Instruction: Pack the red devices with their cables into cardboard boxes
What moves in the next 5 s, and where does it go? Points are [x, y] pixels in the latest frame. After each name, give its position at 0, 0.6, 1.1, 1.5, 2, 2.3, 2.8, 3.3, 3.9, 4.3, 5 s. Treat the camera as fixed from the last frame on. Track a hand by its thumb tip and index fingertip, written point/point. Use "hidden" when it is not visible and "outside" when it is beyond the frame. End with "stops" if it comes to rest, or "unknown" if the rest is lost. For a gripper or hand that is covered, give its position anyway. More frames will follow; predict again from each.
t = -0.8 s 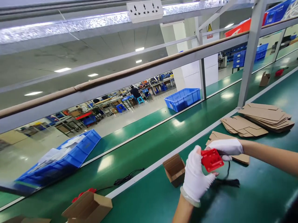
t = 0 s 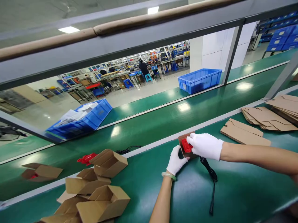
small brown cardboard box: [187, 146] [187, 145] [185, 144] [191, 145] [187, 144] [186, 143] [188, 143] [194, 149] stops
red device with black cable: [187, 146] [183, 151] [184, 149] [188, 149] [183, 145] [183, 150] [185, 145] [188, 149] [197, 156] [202, 160] [206, 191]
left hand: [189, 157]/[183, 145] [191, 158]/[184, 146] [191, 157]/[183, 149] [194, 158]/[185, 147] [192, 156]/[183, 148] [192, 156]/[183, 147] [188, 155]/[182, 148] [177, 157]/[176, 146] [207, 181]/[206, 177] [199, 175]/[194, 169] [217, 210]/[206, 182]
right hand: [194, 146]/[192, 144] [188, 156]/[187, 150] [190, 150]/[187, 147] [196, 148]/[194, 147] [192, 146]/[190, 145] [189, 151]/[187, 148] [189, 156]/[187, 155] [211, 155]/[201, 150] [220, 178]/[217, 177] [208, 173]/[201, 171] [209, 207]/[198, 187]

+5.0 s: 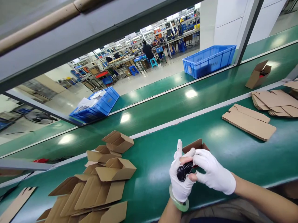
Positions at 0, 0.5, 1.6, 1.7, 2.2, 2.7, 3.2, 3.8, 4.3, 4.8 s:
small brown cardboard box: [196, 149] [201, 161] [195, 150] [193, 150] [189, 148] [189, 147] [188, 147] [189, 146] [154, 117] [148, 115]
red device with black cable: [189, 165] [202, 158] [193, 153] [190, 153] [186, 149] [186, 150] [186, 149] [187, 147] [154, 118] [146, 116]
left hand: [197, 179]/[192, 158] [208, 165]/[187, 146] [198, 161]/[186, 146] [194, 160]/[183, 145] [189, 160]/[189, 155] [188, 160]/[191, 156] [187, 161]/[190, 159] [187, 159]/[189, 158] [154, 122]/[153, 123] [159, 127]/[155, 122]
right hand: [192, 177]/[187, 163] [210, 154]/[209, 145] [211, 150]/[209, 153] [217, 151]/[213, 154] [197, 158]/[192, 158] [195, 153]/[196, 155] [195, 147]/[197, 150] [200, 148]/[200, 153] [243, 107]/[247, 108] [236, 104]/[241, 106]

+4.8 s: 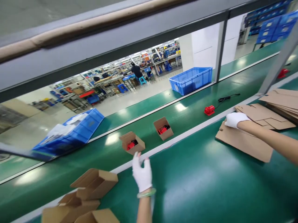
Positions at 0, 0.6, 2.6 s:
small brown cardboard box: [244, 141] [198, 168] [171, 172]
left hand: [148, 157]/[142, 151] [199, 175]/[184, 147] [153, 155]/[157, 153]
right hand: [224, 120]/[229, 123] [204, 133]/[196, 130] [197, 154]/[192, 154]

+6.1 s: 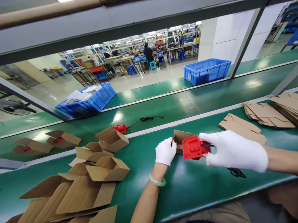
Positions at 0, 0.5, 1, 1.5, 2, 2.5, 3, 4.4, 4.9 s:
small brown cardboard box: [182, 140] [180, 136] [180, 134] [181, 134] [179, 133] [181, 133] stops
red device with black cable: [195, 147] [177, 137] [175, 137] [177, 135] [174, 136] [178, 135] [181, 137] [185, 139] [184, 138]
left hand: [172, 142]/[173, 142] [182, 147]/[179, 136] [181, 146]/[177, 137] [181, 145]/[177, 137] [181, 145]/[176, 137] [179, 144]/[176, 138] [178, 155]/[179, 147] [198, 165]/[191, 143] [188, 149]/[187, 144]
right hand: [206, 155]/[206, 149] [182, 143]/[184, 137] [183, 140]/[180, 137] [187, 138]/[182, 136] [182, 139]/[179, 135] [174, 151]/[175, 139] unknown

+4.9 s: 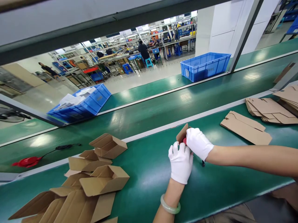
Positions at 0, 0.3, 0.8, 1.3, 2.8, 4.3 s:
small brown cardboard box: [184, 137] [183, 135] [184, 134] [187, 137] [184, 136] [163, 114]
red device with black cable: [185, 141] [186, 141] [187, 140] [186, 143] [182, 144] [162, 115]
left hand: [190, 152]/[188, 147] [190, 148]/[188, 147] [188, 148]/[189, 147] [185, 149]/[186, 148] [185, 151]/[187, 149] [162, 119]/[162, 122]
right hand: [191, 140]/[193, 140] [188, 137]/[189, 137] [194, 141]/[193, 139] [204, 152]/[200, 152] [185, 137]/[186, 140] [224, 114]/[224, 114]

